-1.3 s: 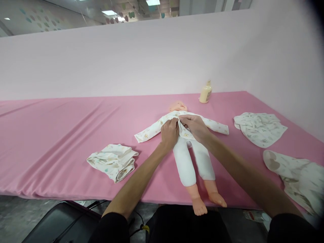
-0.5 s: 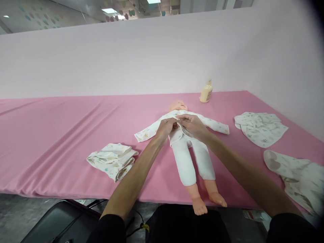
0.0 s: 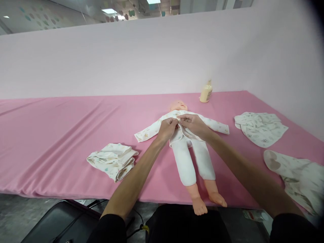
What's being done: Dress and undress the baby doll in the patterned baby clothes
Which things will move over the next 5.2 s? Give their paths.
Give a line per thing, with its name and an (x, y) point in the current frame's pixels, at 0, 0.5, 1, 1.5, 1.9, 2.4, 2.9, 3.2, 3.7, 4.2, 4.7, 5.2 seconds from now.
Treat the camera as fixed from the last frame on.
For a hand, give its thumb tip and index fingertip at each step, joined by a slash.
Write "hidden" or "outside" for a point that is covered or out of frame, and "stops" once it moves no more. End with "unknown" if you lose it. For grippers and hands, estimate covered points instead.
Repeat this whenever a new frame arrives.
patterned baby pants: (113, 161) (113, 161) (113, 161) (113, 161) (113, 161) (114, 153) (142, 195) outside hidden hidden hidden hidden
patterned long-sleeved baby shirt: (180, 124) (179, 124) (182, 122) (183, 122) (184, 125) (186, 129) stops
left hand: (178, 121)/(178, 126) (177, 121)/(176, 126) (180, 126)/(182, 131) (180, 139)/(180, 139) (188, 146)/(190, 147) (133, 166)/(132, 156) unknown
right hand: (179, 121)/(176, 119) (182, 124)/(177, 123) (184, 139)/(181, 124) (200, 134)/(194, 135) (204, 149)/(196, 147) (213, 157)/(208, 151) (216, 195)/(211, 181) outside/(184, 234) unknown

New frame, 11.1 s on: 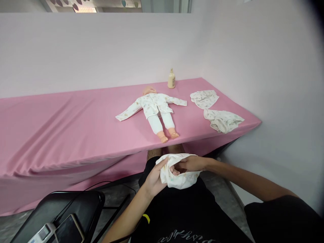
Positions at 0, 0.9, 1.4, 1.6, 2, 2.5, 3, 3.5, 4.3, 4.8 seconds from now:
patterned baby pants: (180, 178) (172, 163) (168, 159) (167, 158) (165, 153) (163, 150) (167, 152) (168, 153) (163, 143) (154, 139)
left hand: (170, 159)/(173, 169) (161, 152)/(165, 152) (159, 145)/(162, 143) (156, 145)/(159, 145) (154, 139)/(157, 136) (150, 135)/(157, 131) (153, 132)/(157, 128) (156, 132)/(161, 130) (158, 132)/(157, 128) (162, 133)/(162, 132)

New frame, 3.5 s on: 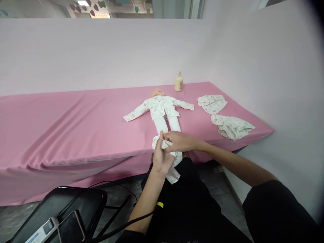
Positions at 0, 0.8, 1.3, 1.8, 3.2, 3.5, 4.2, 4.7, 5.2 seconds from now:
patterned baby pants: (175, 157) (171, 146) (161, 142) (162, 140) (170, 150) (171, 152) (172, 150) (169, 153) (169, 150)
left hand: (164, 134)/(169, 133) (167, 134)/(165, 131) (170, 136)/(170, 135) (165, 141)/(165, 141) (161, 137)/(155, 132) (171, 141)/(172, 133) (161, 142)/(163, 134) (163, 147)/(158, 131) (161, 142)/(157, 126)
right hand: (167, 150)/(169, 144) (170, 143)/(167, 137) (168, 139)/(166, 134) (169, 140)/(163, 132) (178, 161)/(179, 156) (178, 153)/(179, 155) (182, 150)/(185, 144) (165, 147)/(163, 136) (163, 142)/(160, 122)

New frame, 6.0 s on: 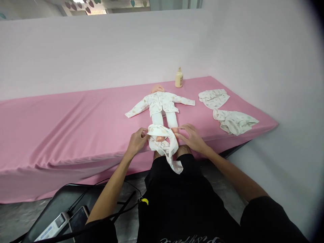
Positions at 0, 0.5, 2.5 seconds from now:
patterned baby pants: (167, 146) (169, 151) (170, 131)
left hand: (150, 134)/(148, 132) (177, 134)/(171, 134) (167, 120)/(166, 122)
right hand: (178, 135)/(178, 131) (174, 153)/(173, 152) (167, 114)/(167, 115)

